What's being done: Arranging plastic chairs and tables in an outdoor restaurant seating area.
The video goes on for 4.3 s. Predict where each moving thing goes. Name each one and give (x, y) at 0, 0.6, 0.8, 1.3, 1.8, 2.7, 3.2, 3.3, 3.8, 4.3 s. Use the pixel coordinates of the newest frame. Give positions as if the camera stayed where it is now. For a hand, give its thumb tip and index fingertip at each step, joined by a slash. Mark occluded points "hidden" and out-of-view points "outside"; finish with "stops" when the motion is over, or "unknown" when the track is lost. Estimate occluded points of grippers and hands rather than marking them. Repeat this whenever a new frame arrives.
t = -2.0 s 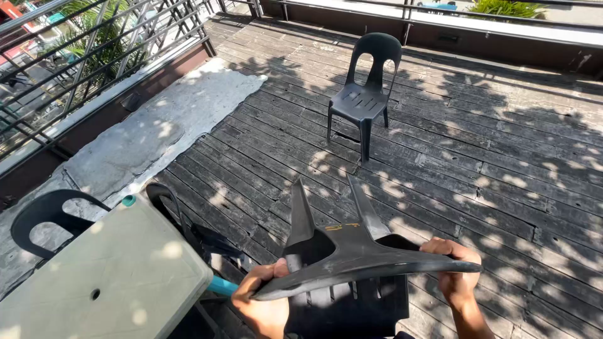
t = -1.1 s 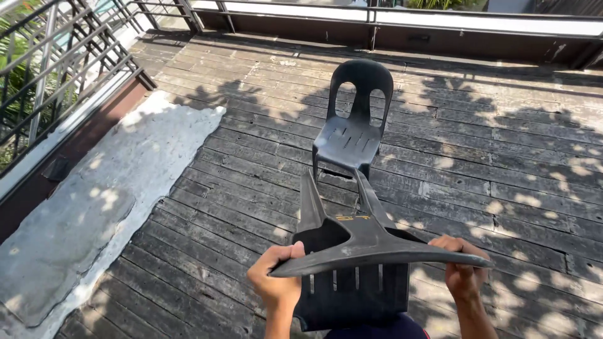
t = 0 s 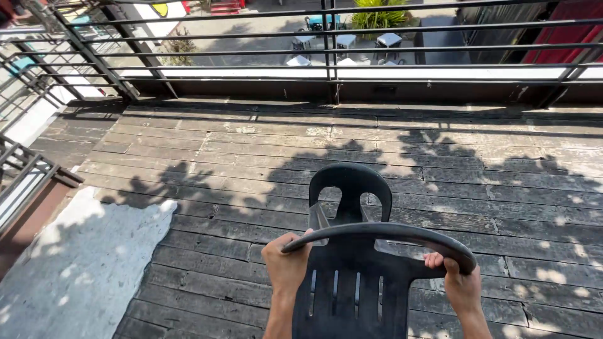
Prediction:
black plastic chair: (356, 273) (339, 222) (336, 225) (327, 229) stops
left hand: (310, 232)/(301, 248) (315, 177)/(308, 178) (314, 185)/(305, 183) (331, 195)/(331, 191) (367, 235)/(369, 232) outside outside outside outside outside
right hand: (449, 261)/(435, 263) (405, 185)/(410, 187) (382, 194)/(392, 184) (381, 228)/(387, 223) (414, 257)/(417, 252) outside outside outside outside outside

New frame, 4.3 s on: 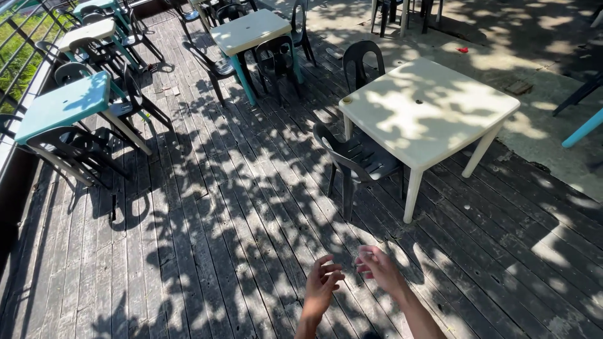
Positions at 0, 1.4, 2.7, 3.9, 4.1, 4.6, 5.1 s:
black plastic chair: (360, 162) (346, 163) (342, 151) (397, 253) (424, 300) outside hidden
left hand: (338, 270)/(331, 257) (336, 175)/(319, 171) (331, 164)/(324, 161) (471, 291)/(414, 294) outside outside unknown
right hand: (362, 252)/(359, 249) (345, 145)/(345, 146) (346, 132)/(343, 139) (315, 221)/(312, 231) (319, 273)/(313, 280) outside outside

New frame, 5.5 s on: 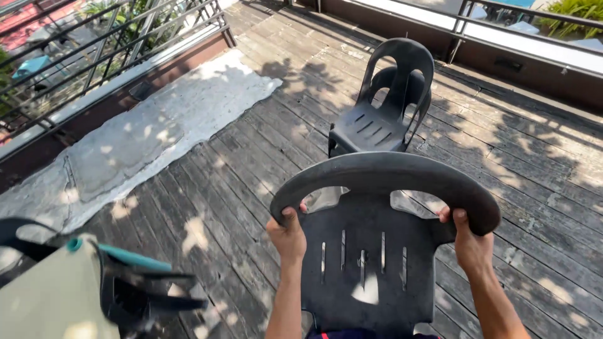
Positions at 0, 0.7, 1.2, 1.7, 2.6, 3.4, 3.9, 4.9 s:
black plastic chair: (367, 231) (376, 97) (383, 78) (384, 77) (390, 75) (387, 62) (387, 74) (377, 78)
left hand: (287, 210)/(302, 207) (331, 40)/(337, 61) (362, 17)/(361, 44) (370, 5)/(369, 33) (390, 10)/(387, 32) outside/(381, 15) (387, 2)/(383, 27) (369, 24)/(370, 43)
right hand: (460, 208)/(448, 212) (467, 104)/(456, 104) (475, 72)/(465, 84) (496, 76)/(479, 89) (488, 47)/(482, 65) (484, 28)/(481, 51) (473, 28)/(477, 46) (454, 57)/(452, 77)

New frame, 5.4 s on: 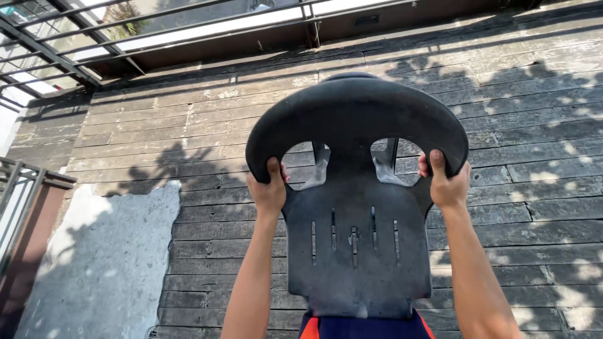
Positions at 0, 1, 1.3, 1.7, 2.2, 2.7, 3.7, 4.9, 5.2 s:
black plastic chair: (354, 202) (211, 235) (192, 206) (218, 192) (255, 192) (240, 165) hidden hidden hidden
left hand: (276, 156)/(283, 170) (108, 239)/(131, 235) (111, 205)/(126, 205) (157, 187)/(165, 193) (176, 209)/(177, 207) (193, 284)/(195, 280) outside outside outside
right hand: (434, 150)/(424, 155) (243, 161)/(250, 165) (217, 136)/(224, 141) (250, 146)/(256, 147) (286, 156)/(286, 150) (243, 185)/(242, 185) outside outside outside

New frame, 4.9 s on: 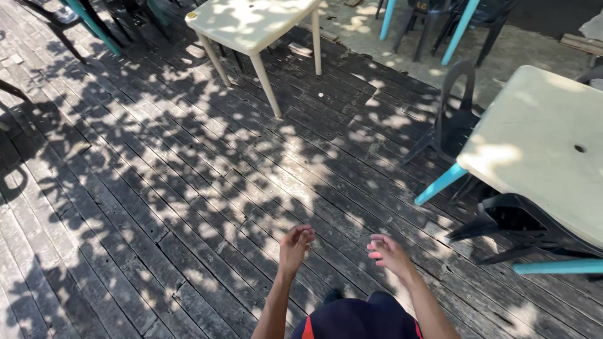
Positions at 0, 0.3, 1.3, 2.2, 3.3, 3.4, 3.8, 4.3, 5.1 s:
black plastic chair: hidden hidden outside outside outside outside outside (207, 1) (213, 10)
left hand: (306, 230)/(310, 227) (290, 223)/(294, 220) (259, 189)/(262, 187) (198, 111)/(203, 112) (143, 53)/(146, 54) (137, 42)/(142, 44) (129, 23)/(133, 25) (124, 2)/(128, 4) (140, 14)/(144, 17)
right hand: (376, 242)/(372, 236) (356, 211)/(353, 208) (307, 161)/(304, 162) (249, 122)/(253, 123) (182, 55)/(186, 57) (175, 43)/(179, 46) (169, 15)/(172, 20) (182, 3)/(192, 7) (192, 8)/(200, 24)

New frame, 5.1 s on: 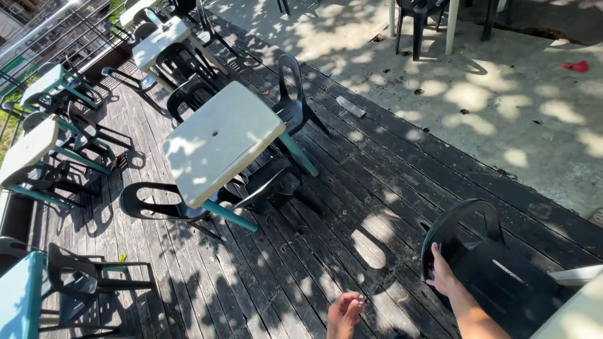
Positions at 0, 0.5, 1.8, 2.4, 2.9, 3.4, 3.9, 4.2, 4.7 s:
black plastic chair: (490, 273) (493, 315) outside outside outside outside outside outside outside
left hand: (357, 299)/(358, 294) (361, 304)/(363, 300) outside outside outside outside outside outside outside
right hand: (435, 244)/(432, 252) (444, 307)/(441, 332) outside outside outside outside outside outside outside

